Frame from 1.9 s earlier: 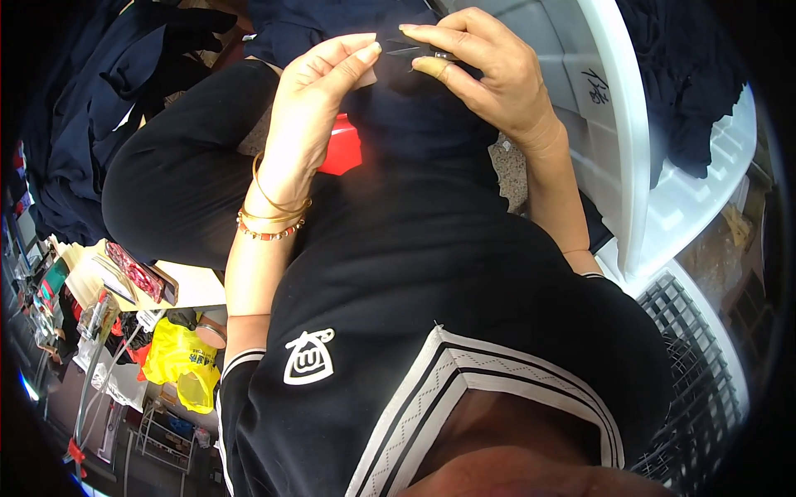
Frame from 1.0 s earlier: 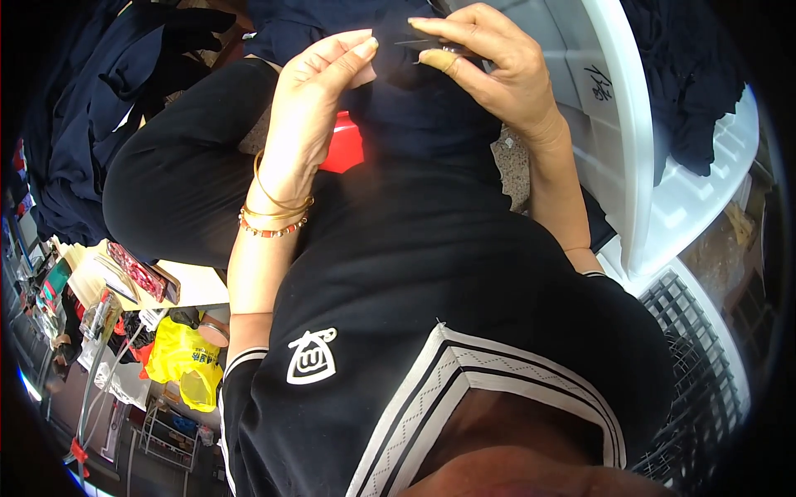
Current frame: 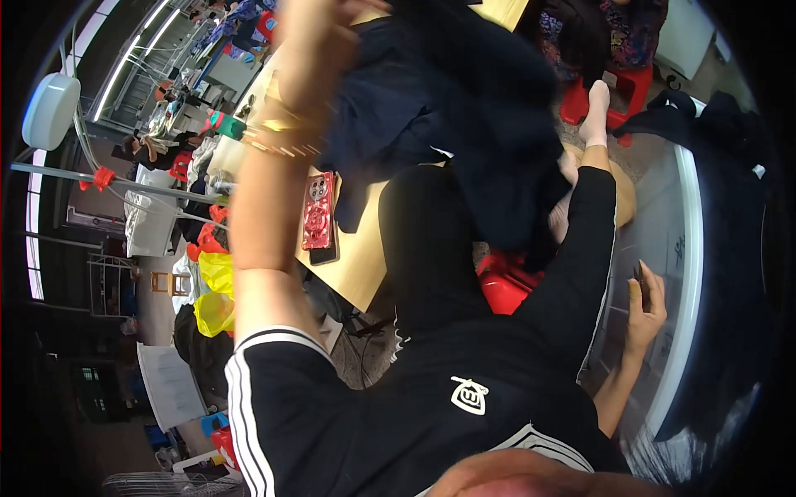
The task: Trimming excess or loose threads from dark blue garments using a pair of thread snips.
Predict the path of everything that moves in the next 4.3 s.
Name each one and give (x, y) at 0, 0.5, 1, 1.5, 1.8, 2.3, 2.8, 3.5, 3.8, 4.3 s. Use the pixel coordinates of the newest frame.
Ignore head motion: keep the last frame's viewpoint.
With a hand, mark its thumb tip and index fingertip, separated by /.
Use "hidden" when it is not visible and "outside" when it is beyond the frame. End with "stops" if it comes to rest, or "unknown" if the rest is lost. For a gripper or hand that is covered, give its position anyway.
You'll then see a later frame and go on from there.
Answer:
black thread snips: (642, 283) (614, 248) (666, 190) (681, 162) (683, 172) (683, 177) (680, 182) stops
dark blue garment: (479, 118) (390, 128) (401, 104) (353, 79) stops
left hand: outside (284, 87)/(276, 93) (382, 95)/(350, 75) (554, 149)/(590, 133) (557, 187)/(586, 190) (569, 191)/(602, 197) (546, 146)/(583, 163) unknown
right hand: (628, 277)/(636, 258) (606, 250)/(612, 230) (654, 190)/(660, 165) (676, 164)/(676, 149) (675, 168)/(674, 149) (679, 177)/(678, 158) (681, 185)/(679, 162) (689, 192)/(685, 167) stops

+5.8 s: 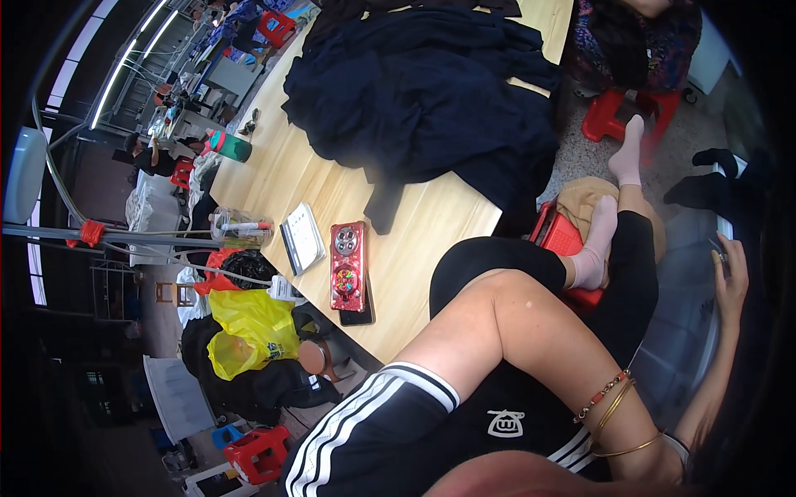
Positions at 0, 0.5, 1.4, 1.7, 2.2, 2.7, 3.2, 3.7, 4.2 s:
left hand: (616, 207)/(639, 215) (601, 202)/(630, 208) (611, 189)/(640, 200) (597, 198)/(630, 209) unknown

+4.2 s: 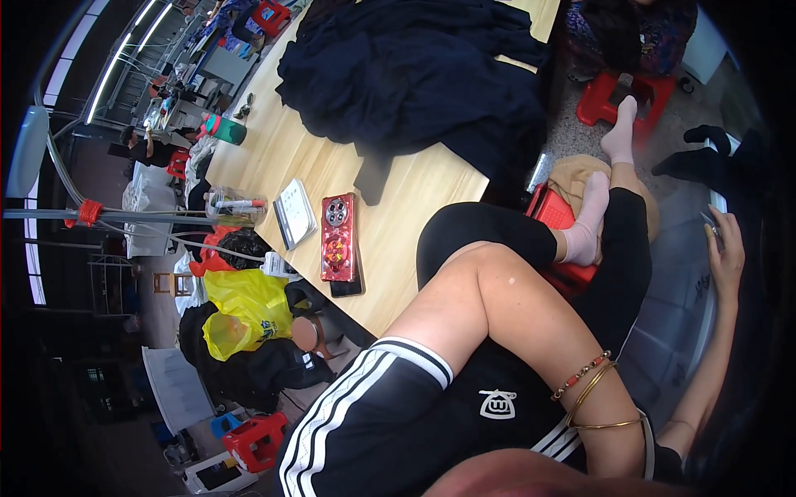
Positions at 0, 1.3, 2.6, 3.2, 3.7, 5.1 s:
black thread snips: (713, 229) (713, 228) hidden hidden hidden (631, 363)
dark blue garment: hidden hidden hidden hidden (704, 343) (510, 157)

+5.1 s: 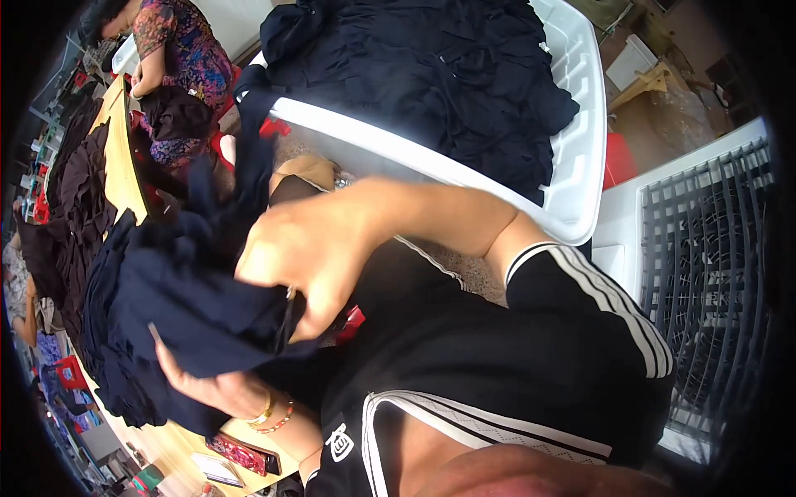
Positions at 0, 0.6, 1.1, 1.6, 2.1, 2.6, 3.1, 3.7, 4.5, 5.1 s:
black thread snips: (290, 311) hidden hidden hidden hidden (382, 231) (282, 332) (347, 229) (354, 250) (345, 225)
dark blue garment: (211, 292) (354, 211) (260, 276) stops
dark blue garment: hidden hidden (354, 32) (324, 53) (362, 75) (363, 137) (290, 231) (321, 243) (317, 246) (332, 257)
left hand: (189, 330)/(167, 314) (300, 271)/(286, 248) (215, 248)/(198, 220) (97, 380)/(72, 383) (248, 164)/(230, 138) (334, 221)/(292, 186) (252, 324)/(238, 305) (303, 268)/(273, 260) (290, 267)/(276, 249) (311, 268)/(314, 259)
right hand: (300, 324)/(285, 285) (432, 154)/(427, 130) (368, 43)/(367, 17) (320, 44)/(318, 29) (399, 88)/(390, 88) (347, 279)/(338, 272) (275, 318)/(251, 312) (339, 241)/(330, 235) (339, 288)/(335, 273) (333, 232)/(319, 216)

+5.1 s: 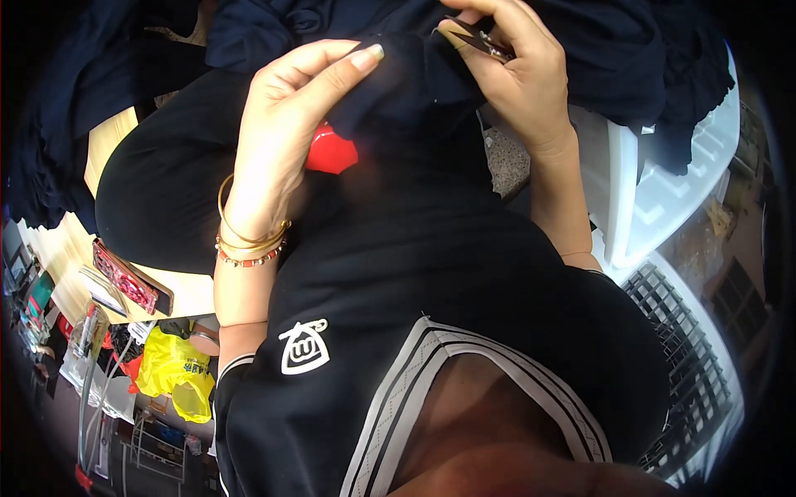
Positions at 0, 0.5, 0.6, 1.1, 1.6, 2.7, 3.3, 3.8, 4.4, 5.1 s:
black thread snips: (479, 43) (439, 61) (437, 57) (426, 55) (474, 69) (415, 57) (557, 39) (446, 77) (481, 71) (456, 219)
dark blue garment: (417, 68) (400, 81) (400, 80) (398, 82) (410, 75) (397, 81) (449, 61) (412, 85) (393, 50) (175, 3)
left hand: (365, 62)/(377, 49) (352, 53)/(355, 37) (350, 53)/(353, 37) (349, 53)/(353, 38) (369, 52)/(380, 46) (356, 58)/(379, 49) (381, 78)/(400, 59) (376, 66)/(394, 53) (329, 53)/(347, 37) (39, 187)/(37, 166)
right hand: (446, 35)/outside (413, 83)/(414, 30) (413, 81)/(411, 25) (421, 74)/(412, 29) (430, 84)/(448, 60) (423, 78)/(405, 42) (511, 44)/(517, 26) (443, 93)/(429, 50) (431, 91)/(444, 55) (419, 257)/(396, 230)

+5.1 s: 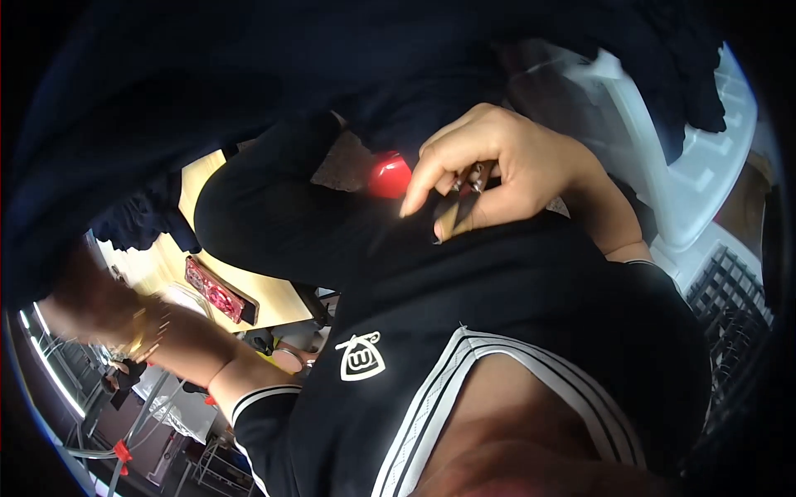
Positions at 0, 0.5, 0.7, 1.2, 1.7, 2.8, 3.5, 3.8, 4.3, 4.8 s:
black thread snips: (465, 193) (446, 107) (456, 70) (451, 125) (570, 67) (475, 128) (504, 118) (512, 115) (523, 78) (424, 73)
dark blue garment: (417, 106) (417, 106) (417, 106) (400, 102) (427, 116) (397, 88) (450, 108) (399, 84) (436, 133) (363, 126)
dark blue garment: (236, 81) (146, 165) stops
left hand: (135, 217)/(131, 202) (76, 238)/(68, 214) (311, 84)/(292, 35) (298, 33)/outside (389, 156)/(393, 115) (370, 124)/(334, 74) (452, 73)/(462, 51) (490, 84)/(502, 67) outside/(413, 4) (367, 114)/(350, 81)
right hand: (443, 229)/(419, 208) (426, 125)/(413, 116) (435, 82)/(420, 71) (447, 135)/(428, 108) (543, 102)/(539, 100) (448, 174)/(456, 150) (467, 139)/(487, 132) (487, 132)/(506, 134) (493, 107)/(487, 84) (410, 97)/(394, 90)

